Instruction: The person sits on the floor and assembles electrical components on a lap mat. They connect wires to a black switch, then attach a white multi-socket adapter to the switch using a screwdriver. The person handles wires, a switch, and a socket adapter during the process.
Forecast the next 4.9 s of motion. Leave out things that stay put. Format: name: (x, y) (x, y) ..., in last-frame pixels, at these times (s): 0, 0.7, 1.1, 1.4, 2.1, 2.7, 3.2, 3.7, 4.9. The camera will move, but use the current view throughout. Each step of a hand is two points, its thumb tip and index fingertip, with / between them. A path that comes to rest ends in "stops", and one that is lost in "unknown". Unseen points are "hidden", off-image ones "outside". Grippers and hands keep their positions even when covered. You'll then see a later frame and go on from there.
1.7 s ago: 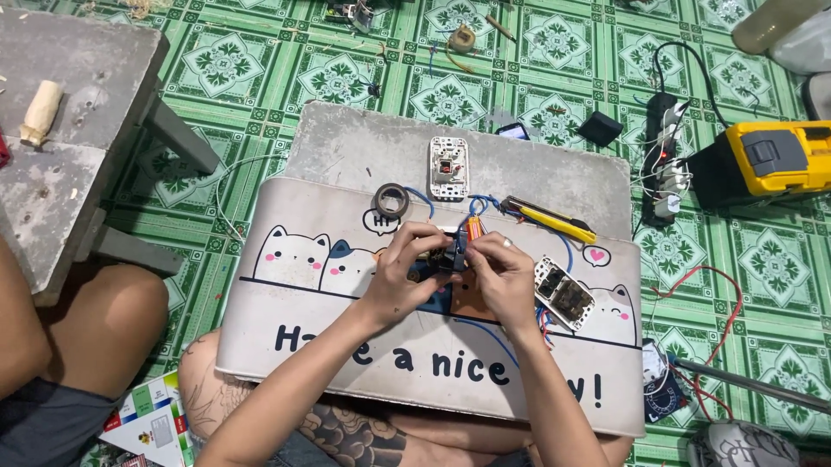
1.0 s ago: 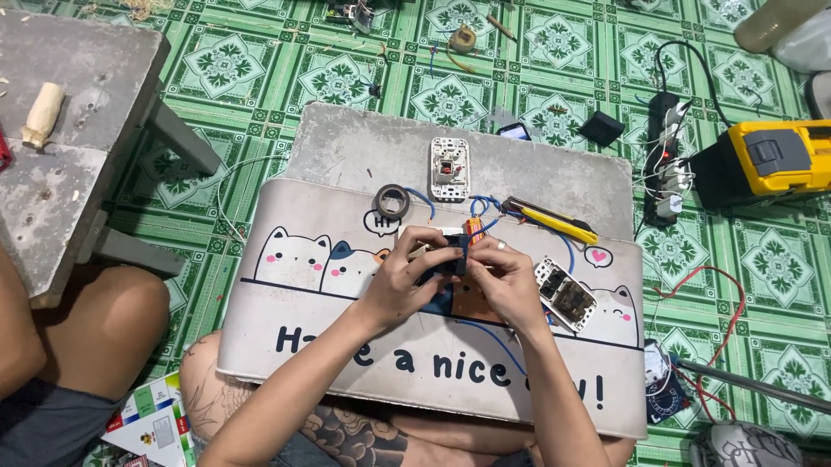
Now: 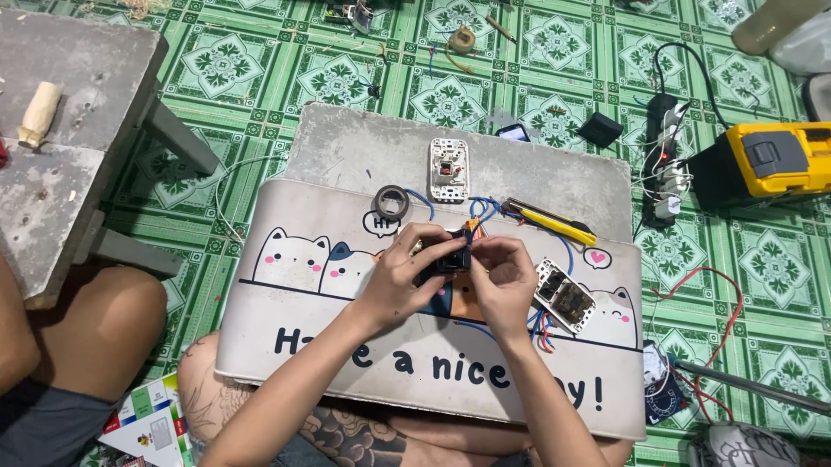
black socket base with blue wires: (451, 256) (454, 251) (453, 250) (451, 249) (447, 240) (447, 230) (446, 235) (449, 242) (422, 203)
left hand: (453, 272)/(461, 243) (443, 260)/(466, 244) (441, 256)/(467, 243) (448, 264)/(460, 239) (443, 251)/(464, 242) (445, 246)/(460, 228) (433, 248)/(462, 221) (442, 251)/(472, 229) (432, 207)/(429, 186)
right hand: (468, 256)/(482, 244) (477, 249)/(481, 248) (536, 243)/(534, 252) (481, 246)/(501, 233) (481, 236)/(491, 233) (480, 231)/(491, 220) (475, 233)/(485, 222) (481, 234)/(490, 226) (442, 259)/(449, 226)

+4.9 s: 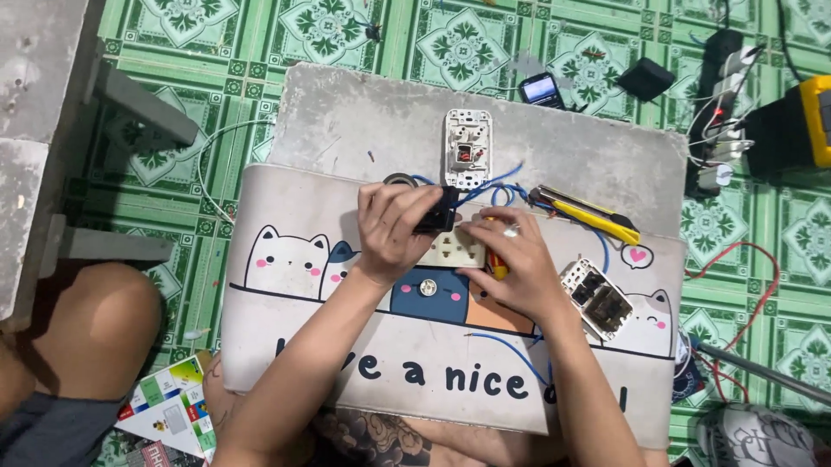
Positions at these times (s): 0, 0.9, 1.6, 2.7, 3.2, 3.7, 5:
black socket base with blue wires: (435, 211) (428, 225) (446, 219) (389, 188) (410, 196) (458, 216) (461, 211)
cream multi-socket cover: (453, 248) (538, 211) (532, 207) (497, 227) (487, 235) (538, 214) (551, 229)
left hand: (447, 215)/(444, 190) (437, 211)/(449, 170) (431, 195)/(441, 169) (353, 165)/(396, 147) (386, 175)/(418, 157) (450, 207)/(451, 168) (431, 198)/(439, 169)
right hand: (458, 265)/(466, 228) (558, 220)/(562, 193) (544, 222)/(555, 200) (513, 239)/(521, 218) (506, 242)/(510, 228) (529, 263)/(551, 226) (527, 257)/(568, 197)

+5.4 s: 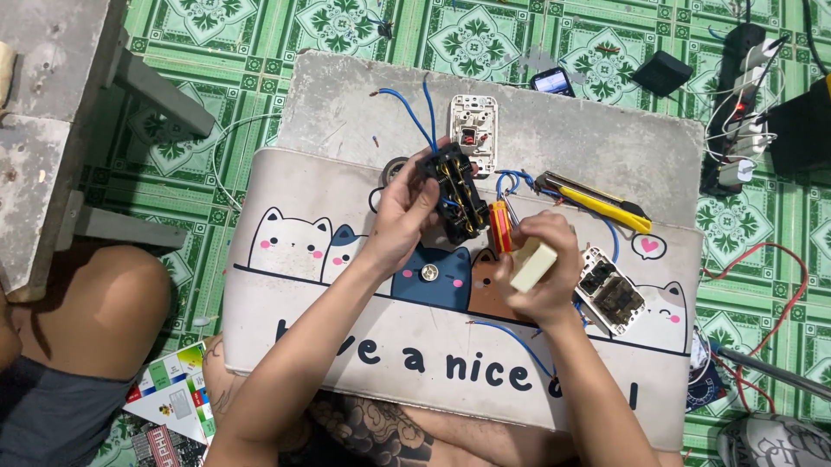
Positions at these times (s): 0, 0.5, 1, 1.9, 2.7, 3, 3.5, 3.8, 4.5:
black socket base with blue wires: (456, 193) (472, 202) (470, 212) (474, 204) (477, 210) (481, 212) (483, 218) stops
cream multi-socket cover: (534, 265) (544, 241) (523, 260) (500, 238) (501, 231) (507, 231) (508, 229) (499, 231) (497, 234)
left hand: (438, 181)/(444, 143) (474, 226)/(461, 153) (457, 221)/(452, 171) (477, 240)/(477, 227) (480, 242)/(480, 200) (481, 249)/(481, 201) (484, 249)/(484, 211) (484, 256)/(481, 216) (485, 257)/(482, 217)
right hand: (502, 252)/(521, 228) (505, 229)/(537, 208) (491, 251)/(504, 234) (484, 255)/(518, 207) (481, 259)/(528, 203) (487, 260)/(536, 202) (486, 257)/(536, 202) (483, 256)/(526, 204) (486, 261)/(525, 209)

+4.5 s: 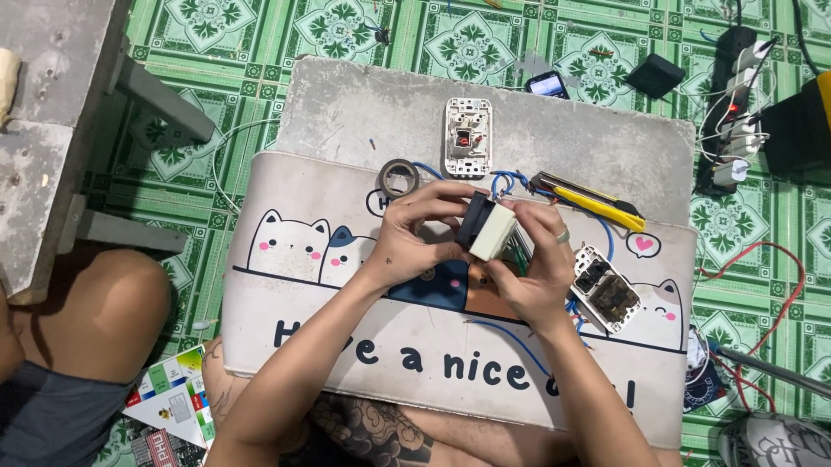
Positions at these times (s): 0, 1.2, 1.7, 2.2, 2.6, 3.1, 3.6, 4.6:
black socket base with blue wires: (475, 222) (466, 230) (447, 211) (473, 227) (531, 295) (534, 285) (530, 261) (458, 208)
cream multi-socket cover: (492, 231) (484, 236) (476, 224) (484, 239) (526, 329) (531, 310) (524, 280) (474, 189)
left hand: (481, 254)/(477, 215) (475, 264)/(473, 186) (470, 249)/(462, 194) (477, 258)/(485, 210) (499, 315)/(529, 312) (507, 312)/(526, 285) (492, 282)/(499, 254) (455, 206)/(433, 177)
right hand: (482, 258)/(520, 206) (476, 260)/(508, 209) (483, 238)/(511, 195) (500, 263)/(514, 206) (591, 280)/(556, 282) (597, 266)/(564, 269) (588, 267)/(567, 243) (491, 232)/(511, 198)

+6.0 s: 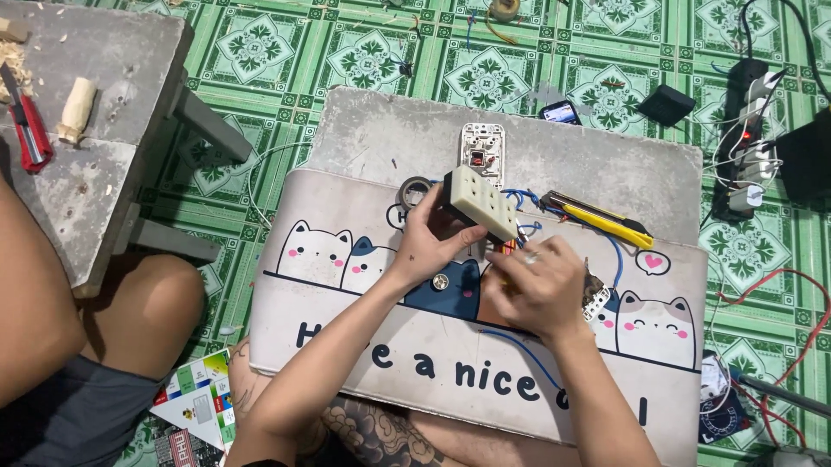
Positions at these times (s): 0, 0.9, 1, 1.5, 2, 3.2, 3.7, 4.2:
black socket base with blue wires: (454, 202) (451, 195) (453, 192) (482, 209) (478, 212) (476, 255) hidden hidden
cream multi-socket cover: (483, 202) (479, 197) (480, 202) (498, 224) (496, 222) (487, 238) (483, 239) (483, 244)
left hand: (488, 230)/(471, 184) (472, 221)/(467, 185) (481, 231)/(474, 189) (504, 247)/(502, 195) (503, 256)/(494, 200) (475, 227)/(476, 228) (468, 227)/(468, 232) (467, 232)/(471, 237)
right hand: (494, 269)/(493, 269) (487, 259)/(480, 259) (506, 246)/(500, 246) (514, 236)/(512, 234) (511, 227)/(515, 231) (546, 227)/(536, 214) (546, 243)/(541, 237) (534, 236)/(542, 235)

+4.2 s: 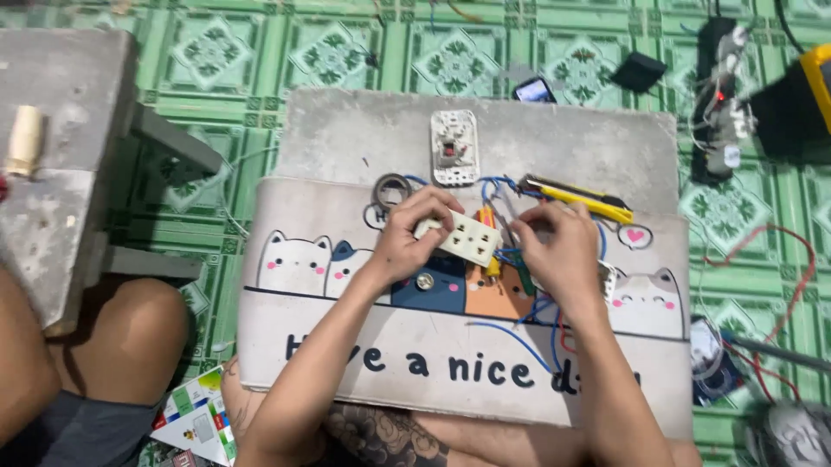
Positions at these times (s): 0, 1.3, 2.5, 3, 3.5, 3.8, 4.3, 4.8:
slim grey metal tool: (509, 211) (540, 228) (527, 235) (522, 245) (497, 215) (488, 223) (494, 204) (486, 215)
left hand: (445, 226)/(449, 231) (449, 235)/(454, 224) (455, 237)/(458, 229) (460, 238)/(461, 229) (460, 229)/(467, 227) (459, 228)/(468, 228) (458, 228)/(474, 224) (453, 222)/(471, 222)
right hand: (514, 222)/(522, 220) (510, 228)/(502, 226) (494, 228)/(493, 227) (487, 235)/(485, 233) (469, 226)/(470, 214) (469, 229)/(474, 216) (479, 224)/(472, 201) (472, 226)/(471, 213)

